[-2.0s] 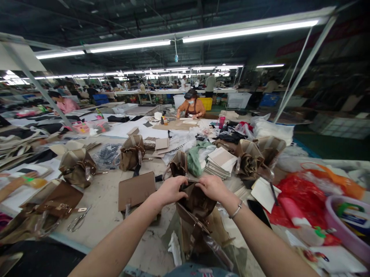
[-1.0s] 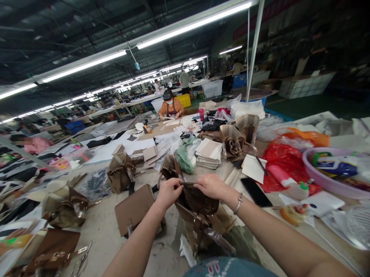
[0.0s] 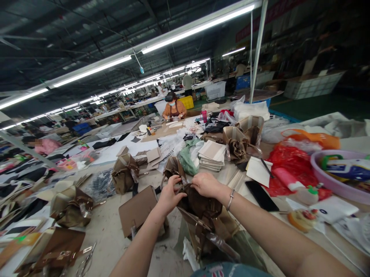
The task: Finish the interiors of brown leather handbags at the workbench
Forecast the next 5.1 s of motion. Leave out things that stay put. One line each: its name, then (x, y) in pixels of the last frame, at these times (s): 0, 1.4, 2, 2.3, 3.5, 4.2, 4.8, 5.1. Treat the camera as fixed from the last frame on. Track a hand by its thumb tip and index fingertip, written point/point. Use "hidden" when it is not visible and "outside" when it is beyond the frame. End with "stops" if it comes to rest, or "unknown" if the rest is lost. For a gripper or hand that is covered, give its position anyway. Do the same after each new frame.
left hand: (185, 194)/(181, 179) (183, 190)/(186, 187) (187, 187)/(188, 185) (186, 188)/(187, 185) (181, 198)/(181, 196) (183, 196)/(184, 196) (178, 195)/(181, 190) (183, 191)/(186, 190)
right hand: (192, 186)/(195, 186) (193, 187)/(192, 184) (197, 174)/(197, 180) (196, 187)/(194, 180) (188, 188)/(191, 189) (185, 193)/(184, 191) (184, 190)/(188, 190) (186, 189)/(189, 190)

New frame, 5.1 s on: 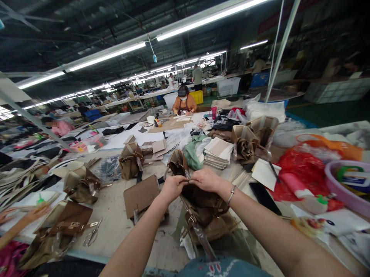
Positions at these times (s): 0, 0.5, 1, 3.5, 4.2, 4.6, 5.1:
brown leather handbag: (205, 215) (206, 214) (205, 213) (193, 213) (199, 215) (200, 216) (202, 211)
left hand: (187, 183)/(190, 183) (187, 182)/(189, 180) (184, 184)/(185, 187) (190, 227)/(168, 197) (182, 202)/(188, 191) (184, 197)/(187, 190) (186, 195)/(187, 189)

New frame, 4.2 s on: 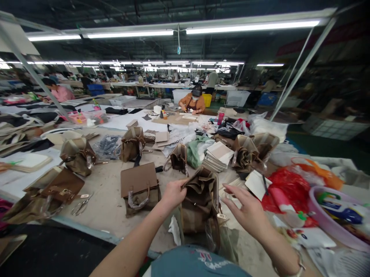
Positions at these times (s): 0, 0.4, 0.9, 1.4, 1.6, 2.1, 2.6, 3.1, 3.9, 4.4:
left hand: (185, 189)/(192, 182) (188, 186)/(191, 180) (190, 184)/(191, 180) (190, 182)/(190, 178) (190, 182)/(190, 179) (188, 180)/(188, 180) (194, 172)/(193, 172) (192, 171)/(191, 173) (193, 171)/(191, 174) (199, 174)/(197, 169)
right hand: (222, 201)/(221, 189) (200, 187)/(199, 188) (202, 176)/(205, 178) (201, 172)/(203, 174) (201, 172)/(204, 173) (200, 171)/(201, 170) (200, 169)/(201, 169) (205, 168)/(204, 165) stops

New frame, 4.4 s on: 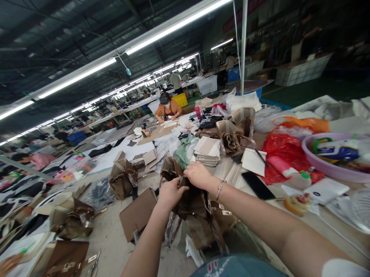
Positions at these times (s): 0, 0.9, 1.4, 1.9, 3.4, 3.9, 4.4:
brown leather handbag: (199, 213) (198, 210) (198, 211) (196, 210) (195, 228) (196, 229) (198, 231)
left hand: (185, 187)/(182, 182) (187, 176)/(186, 178) (186, 174)/(184, 177) (167, 179)/(168, 186) (191, 202)/(196, 195) unknown
right hand: (186, 176)/(188, 177) (196, 186)/(197, 165) (195, 198)/(202, 171) (207, 183)/(198, 181) (201, 196)/(194, 194) unknown

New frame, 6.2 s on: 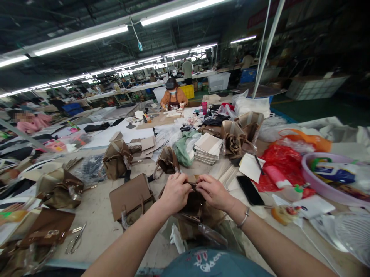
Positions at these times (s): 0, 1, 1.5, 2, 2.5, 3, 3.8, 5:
brown leather handbag: (197, 217) (198, 209) (195, 199) (192, 191) (189, 212) (190, 213) (186, 211) (185, 210)

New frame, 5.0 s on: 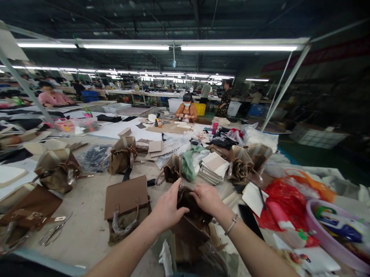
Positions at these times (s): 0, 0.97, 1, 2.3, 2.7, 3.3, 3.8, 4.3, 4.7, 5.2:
left hand: (183, 206)/(180, 180) (191, 198)/(194, 192) (191, 198)/(193, 193) (191, 198)/(193, 192) (183, 194)/(186, 186) (183, 190)/(183, 191) (183, 190)/(184, 191) (184, 187)/(184, 189) (183, 187)/(183, 189) (175, 193)/(183, 186)
right hand: (192, 194)/(196, 197) (198, 199)/(201, 204) (199, 200)/(202, 204) (194, 194)/(198, 198) (194, 192)/(199, 196) (195, 193)/(200, 195) (190, 192)/(189, 188) (191, 189)/(194, 191) (189, 190)/(189, 188) (191, 189)/(193, 191)

